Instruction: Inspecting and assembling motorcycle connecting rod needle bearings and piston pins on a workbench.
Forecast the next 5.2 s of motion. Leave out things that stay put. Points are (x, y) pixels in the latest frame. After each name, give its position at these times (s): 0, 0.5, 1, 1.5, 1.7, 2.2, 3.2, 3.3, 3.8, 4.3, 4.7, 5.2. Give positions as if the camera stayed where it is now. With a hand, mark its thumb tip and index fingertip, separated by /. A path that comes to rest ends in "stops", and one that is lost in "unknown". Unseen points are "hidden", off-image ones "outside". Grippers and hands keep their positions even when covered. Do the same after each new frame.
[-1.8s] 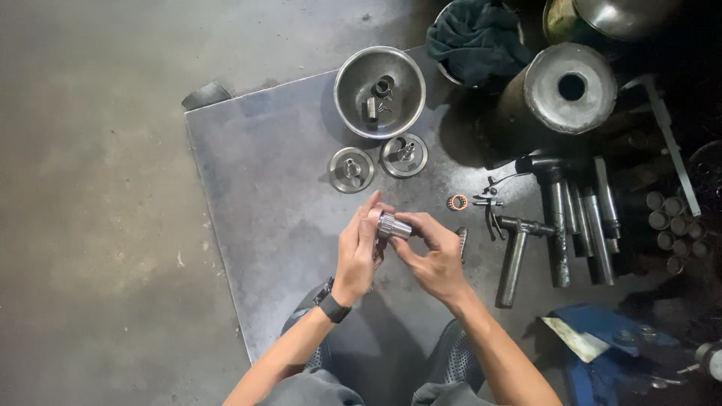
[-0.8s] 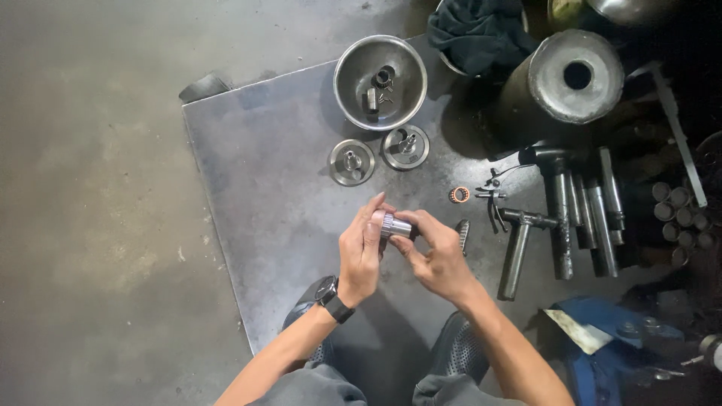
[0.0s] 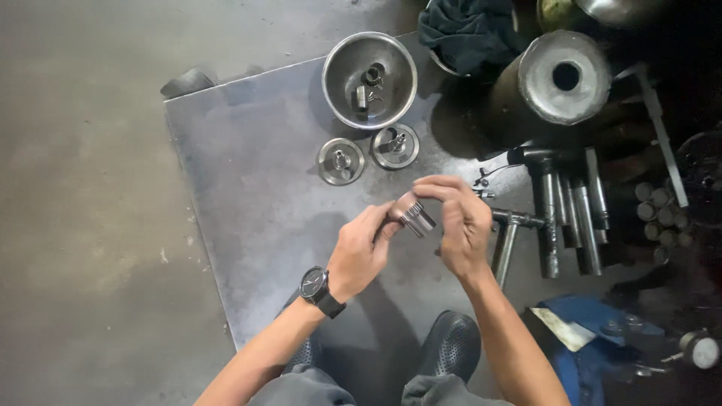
shiny steel pin: (422, 222) (427, 229) (425, 226) (420, 226) (422, 229) (414, 208) (406, 210) (401, 204) (359, 208) (360, 206) (351, 198) (368, 202)
connecting rod: (397, 213) (405, 222) (398, 219) (400, 219) (407, 217) (418, 218) (413, 201) (414, 207) (356, 206) (342, 212) (354, 208) (388, 202)
left hand: (395, 224)/(396, 203) (403, 236)/(400, 212) (404, 233)/(404, 211) (403, 234)/(400, 214) (403, 234)/(400, 213) (410, 238)/(404, 226) (384, 221)/(388, 201) (382, 225)/(387, 205) (342, 207)/(364, 213) (330, 207)/(353, 234) (335, 208)/(341, 231) (360, 216)/(364, 223)
right hand: (445, 197)/(422, 189) (441, 198)/(407, 207) (439, 197)/(410, 206) (437, 196)/(411, 205) (444, 199)/(417, 204) (447, 195)/(428, 211) (431, 180)/(411, 197) (433, 184)/(414, 202) (379, 209)/(361, 177) (365, 210)/(354, 192) (364, 201)/(350, 188) (357, 206)/(358, 181)

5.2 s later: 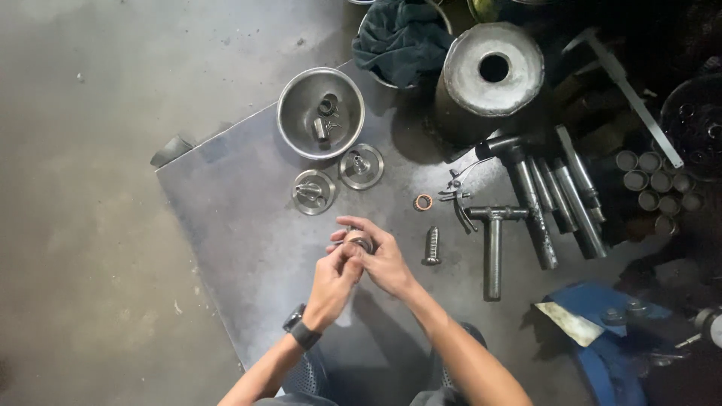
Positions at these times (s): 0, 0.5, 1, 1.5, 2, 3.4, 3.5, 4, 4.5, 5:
shiny steel pin: (357, 238) (362, 251) (354, 241) (397, 231) hidden (419, 348) (422, 358) outside outside outside
connecting rod: (354, 251) (341, 272) (323, 275) (311, 265) (314, 172) (407, 386) stops
left hand: (354, 254)/(363, 257) (351, 269)/(363, 281) (344, 256)/(360, 270) (324, 240)/(339, 231) (326, 244)/(327, 213) (405, 373)/(411, 332) (404, 385)/(401, 338) outside outside outside/(68, 381)
right hand: (345, 249)/(340, 223) (376, 260)/(350, 232) (360, 235)/(347, 249) (389, 210)/(385, 214) (340, 181)/(336, 166) (442, 359)/(431, 328) (437, 369)/(432, 339) outside outside outside/(65, 383)

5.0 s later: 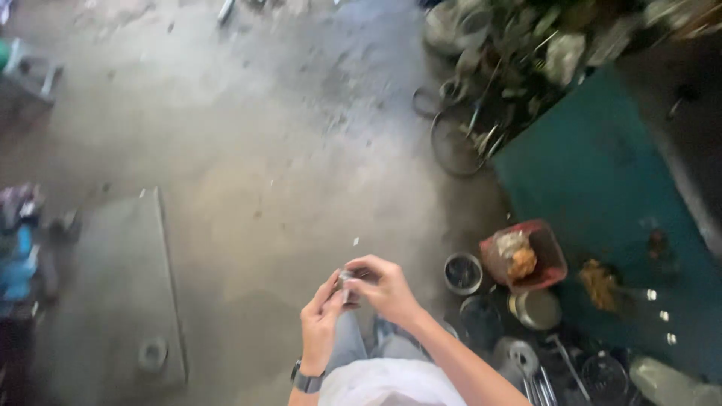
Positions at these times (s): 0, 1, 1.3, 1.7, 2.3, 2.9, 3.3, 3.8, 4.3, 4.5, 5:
shiny steel pin: (349, 286) outside outside outside outside outside outside outside stops
left hand: (341, 294)/(339, 272) outside outside outside outside outside outside outside outside outside outside
right hand: (351, 282)/(349, 268) outside outside outside outside outside outside outside outside outside outside

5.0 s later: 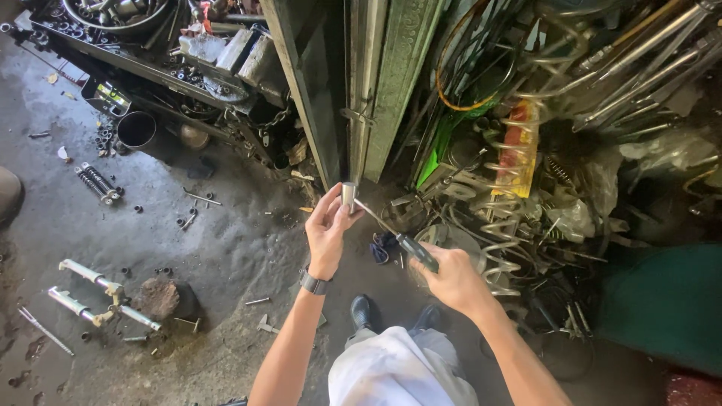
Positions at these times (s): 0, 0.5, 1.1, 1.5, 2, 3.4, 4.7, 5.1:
shiny steel pin: (347, 197) (347, 197) (321, 178) (305, 206) (359, 242) (466, 320) (460, 297) (459, 295)
air blow gun with coiled hose: (416, 251) (416, 248) (420, 156) hidden hidden hidden hidden hidden
left hand: (345, 207)/(340, 184) (345, 208)/(335, 183) (322, 192)/(315, 168) (303, 218)/(284, 196) (358, 253)/(347, 228) (437, 302)/(433, 299) (454, 299)/(453, 296) (452, 297)/(451, 294)
right hand: (413, 262)/(413, 242) (415, 259)/(418, 251) (399, 182)/(414, 162) outside (354, 183)/(355, 174) (462, 324)/(464, 320) (459, 303)/(459, 294) (461, 299)/(459, 293)

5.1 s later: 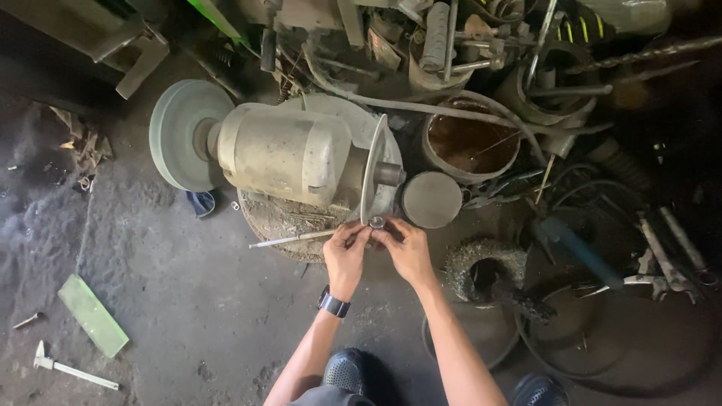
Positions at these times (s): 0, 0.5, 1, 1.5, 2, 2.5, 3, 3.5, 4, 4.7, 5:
shiny steel pin: (377, 223) (377, 220) (377, 221) (376, 222) (375, 222) (388, 228) (510, 268) hidden hidden hidden hidden
left hand: (366, 231)/(366, 226) (367, 229)/(363, 226) (366, 229)/(364, 226) (365, 231)/(362, 228) (364, 231)/(364, 228) (282, 204)/(282, 204) (460, 299)/(457, 256) unknown
right hand: (375, 232)/(375, 220) (376, 229)/(376, 216) (376, 230)/(376, 219) (373, 232)/(374, 220) (375, 232)/(376, 222) (381, 238)/(393, 221) (487, 280)/(510, 252) unknown

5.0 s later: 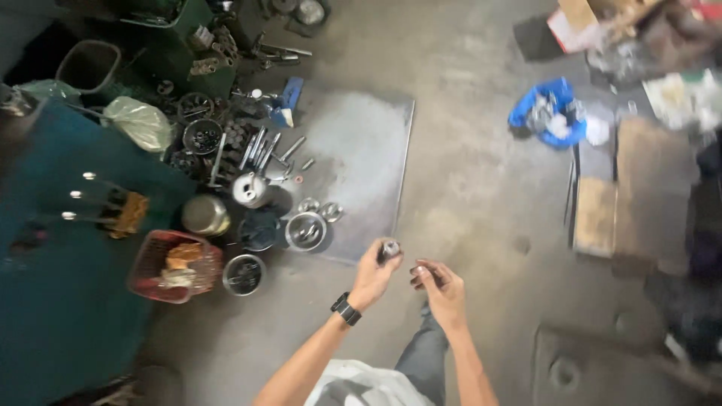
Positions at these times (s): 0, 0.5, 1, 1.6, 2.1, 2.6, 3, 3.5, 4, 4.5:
shiny steel pin: (388, 250) (461, 166) (422, 77) (347, 76) (311, 107) (264, 119) (260, 162) (270, 175) (315, 171) (314, 129)
copper needle bearing: (299, 178) (299, 178) (299, 178) (299, 178) (287, 131) (299, 110) (278, 122) (275, 140) (319, 132) (330, 80)
left hand: (399, 257)/(396, 246) (470, 170)/(463, 156) (429, 71)/(423, 77) (337, 73)/(339, 77) (305, 113)/(307, 112) (273, 124)/(271, 125) (270, 159)/(271, 157) (280, 175)/(280, 174) (322, 172)/(321, 172) (323, 127)/(322, 127)
right hand: (422, 269)/(418, 263) (462, 177)/(467, 163) (439, 76)/(435, 75) (323, 92)/(315, 99) (315, 155)/(314, 160) (284, 128)/(292, 123) (276, 154)/(274, 143) (290, 169)/(291, 167) (325, 165)/(324, 164) (333, 121)/(332, 124)

